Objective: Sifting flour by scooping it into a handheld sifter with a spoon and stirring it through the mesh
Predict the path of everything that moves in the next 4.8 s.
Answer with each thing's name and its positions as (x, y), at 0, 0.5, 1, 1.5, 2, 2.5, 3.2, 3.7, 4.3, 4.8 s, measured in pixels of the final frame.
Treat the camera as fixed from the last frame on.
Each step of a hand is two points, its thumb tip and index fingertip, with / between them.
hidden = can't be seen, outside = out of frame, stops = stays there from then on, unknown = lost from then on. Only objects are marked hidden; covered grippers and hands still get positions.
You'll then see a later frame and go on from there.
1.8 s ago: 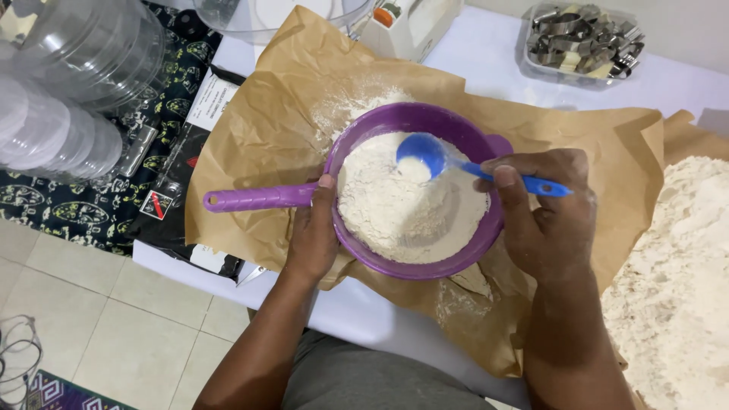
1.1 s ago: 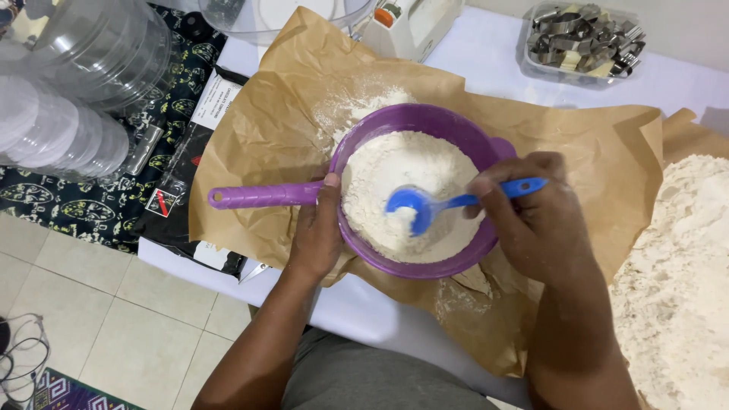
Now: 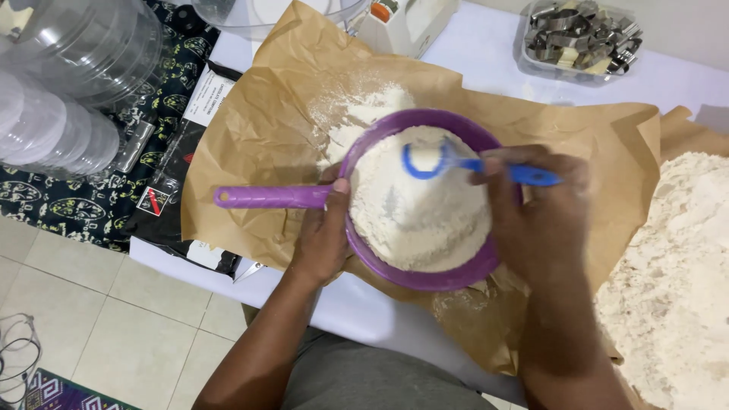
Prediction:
purple handheld sifter: (426, 199) (399, 171) (419, 189) (422, 191) (448, 200) (404, 170) (397, 164) (441, 205) (444, 218) (403, 167)
blue plastic spoon: (472, 165) (489, 185) (428, 230) (457, 173) (458, 175) (490, 178) (486, 190) (428, 212) (478, 181) (480, 211)
left hand: (340, 181)/(354, 162) (309, 167)/(327, 148) (338, 176)/(350, 159) (333, 168)/(354, 158) (368, 168)/(385, 159) (317, 158)/(332, 145) (303, 160)/(319, 149) (354, 183)/(366, 171) (359, 186)/(377, 176) (307, 159)/(323, 144)
right hand: (487, 158)/(482, 166) (506, 177)/(503, 183) (439, 228)/(435, 235) (467, 182)/(465, 183) (470, 185)/(463, 188) (501, 171)/(500, 182) (501, 181)/(491, 196) (442, 218)/(431, 229) (487, 180)/(479, 198) (485, 210)/(483, 224)

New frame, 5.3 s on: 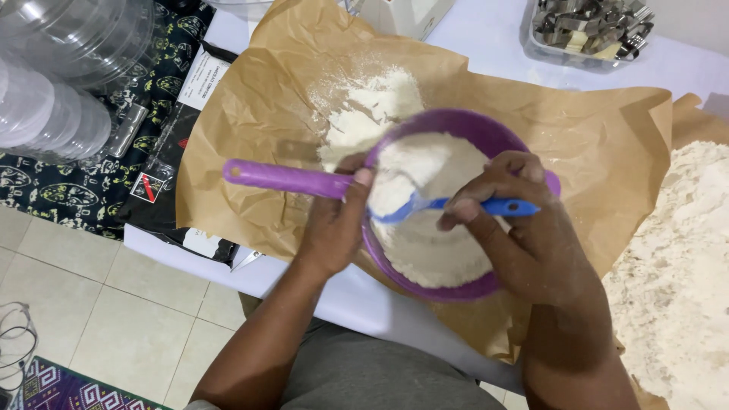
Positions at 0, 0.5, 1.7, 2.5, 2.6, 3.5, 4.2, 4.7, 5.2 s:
purple handheld sifter: (450, 205) (424, 173) (453, 199) (455, 202) (442, 188) (440, 185) (457, 215) (442, 185) (415, 164)
blue plastic spoon: (444, 204) (523, 159) (452, 195) (452, 202) (455, 226) (445, 231) (460, 189) (467, 156) (473, 232)
left hand: (364, 172)/(380, 162) (330, 159)/(347, 151) (362, 174)/(374, 163) (364, 183)/(379, 170) (348, 175)/(364, 165) (346, 175)/(361, 163) (374, 185)/(391, 176) (347, 164)/(364, 153) (317, 148)/(337, 140)
right hand: (463, 204)/(447, 219) (544, 134)/(520, 170) (470, 198)/(454, 207) (468, 206)/(455, 214) (468, 217)/(454, 229) (450, 235)/(446, 228) (464, 201)/(461, 200) (480, 183)/(463, 152) (491, 246)/(461, 232)

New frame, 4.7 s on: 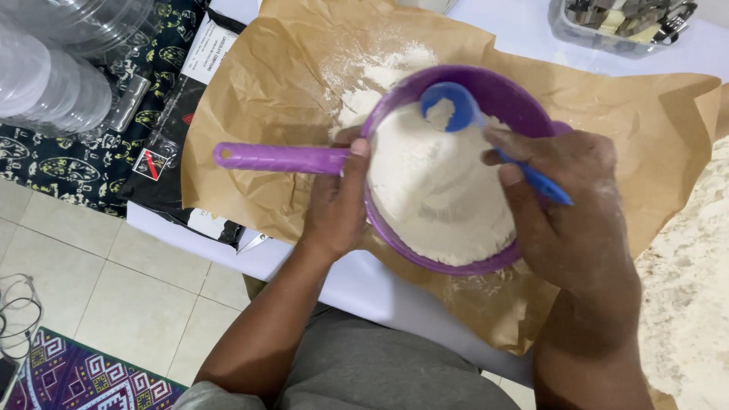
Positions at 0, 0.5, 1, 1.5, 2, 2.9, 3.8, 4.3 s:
purple handheld sifter: (458, 170) (429, 147) (457, 180) (459, 168) (487, 194) (473, 185) (465, 180) (449, 146)
blue plastic spoon: (490, 139) (490, 220) (542, 172) (494, 194) (495, 164) (565, 145) (556, 147) (472, 203)
left hand: (358, 144)/(376, 133) (326, 126)/(347, 118) (368, 144)/(384, 138) (368, 130)/(384, 124) (398, 158)/(409, 150) (372, 156)/(387, 146) (368, 151)/(383, 144) (348, 137)/(361, 126)
right hand: (504, 168)/(485, 134) (510, 236)/(478, 220) (545, 178)/(530, 174) (496, 168)/(482, 203) (513, 141)/(491, 157) (586, 122)/(563, 131) (563, 131)/(564, 136) (472, 197)/(470, 190)

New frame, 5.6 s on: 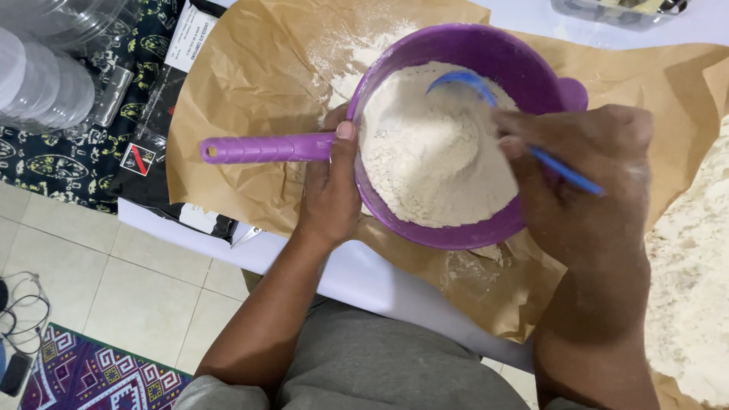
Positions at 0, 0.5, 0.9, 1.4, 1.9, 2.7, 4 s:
purple handheld sifter: (456, 137) (467, 148) (451, 140) (445, 137) (441, 134) (430, 131) (438, 134)
blue plastic spoon: (513, 130) (497, 123) (519, 143) (536, 129) (530, 110) (491, 165) (505, 173)
left hand: (345, 125)/(367, 103) (357, 131)/(376, 110) (342, 124)/(362, 104) (339, 116)/(361, 99) (334, 115)/(352, 102) (331, 113)/(345, 99) (346, 117)/(354, 94)
right hand: (511, 136)/(503, 122) (491, 143)/(487, 123) (515, 143)/(497, 133) (532, 136)/(516, 115) (524, 127)/(516, 117) (498, 164)/(487, 157) (495, 171)/(499, 179)

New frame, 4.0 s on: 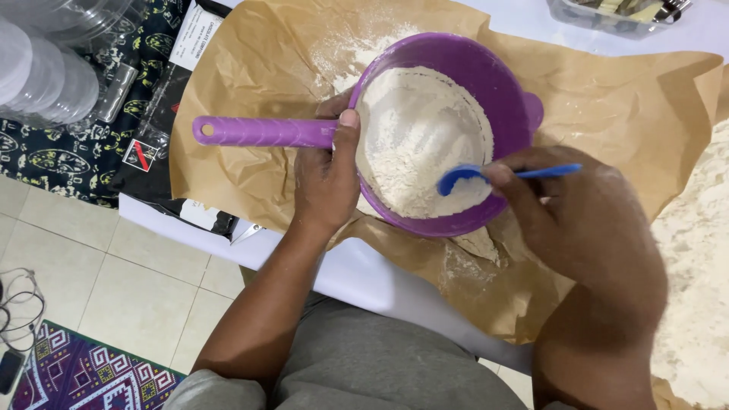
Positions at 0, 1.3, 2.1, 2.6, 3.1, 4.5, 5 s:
purple handheld sifter: (439, 134) (488, 200) (446, 139) (450, 156) (429, 136) (459, 146) (465, 148)
blue plastic spoon: (503, 174) (486, 179) (534, 142) (510, 148) (554, 174) (586, 188) (605, 188)
left hand: (348, 117)/(356, 94) (409, 168)/(420, 133) (339, 118)/(357, 107) (342, 126)/(357, 115) (311, 115)/(335, 114) (338, 106)/(361, 122) (339, 101)/(352, 123)
right hand: (493, 172)/(497, 180) (496, 151)/(490, 189) (542, 131)/(525, 142) (509, 140)/(500, 158) (605, 159)/(569, 173) (677, 182)/(642, 192) outside/(641, 204)

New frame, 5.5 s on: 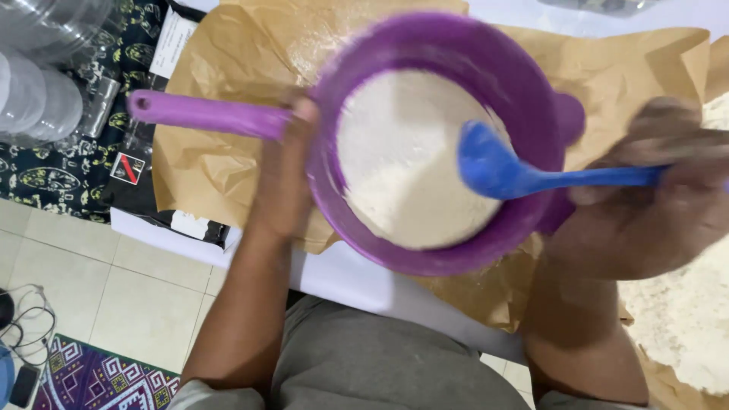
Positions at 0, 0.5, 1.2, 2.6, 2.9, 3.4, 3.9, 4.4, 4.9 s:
purple handheld sifter: (436, 142) (354, 89) (435, 134) (436, 133) (427, 130) (392, 111) (392, 125) (414, 135) (413, 141)
blue plastic spoon: (585, 178) (584, 159) (573, 200) (588, 191) (595, 192) (567, 170) (501, 132) (511, 109) (506, 108)
left hand: (295, 95)/(321, 116) (203, 72)/(249, 74) (304, 98)/(325, 101) (309, 102)/(322, 112) (310, 105)/(320, 107) (276, 111)/(292, 112) (286, 114)/(299, 108) (315, 113)/(332, 112) (315, 120)/(329, 115)
right hand: (685, 175)/(626, 197) (653, 161)/(646, 184) (679, 242)/(618, 213) (685, 227)/(659, 196) (723, 241)/(653, 221) (656, 170)/(605, 162) (511, 132)/(499, 122) (525, 121)/(508, 108) (519, 122)/(509, 101)

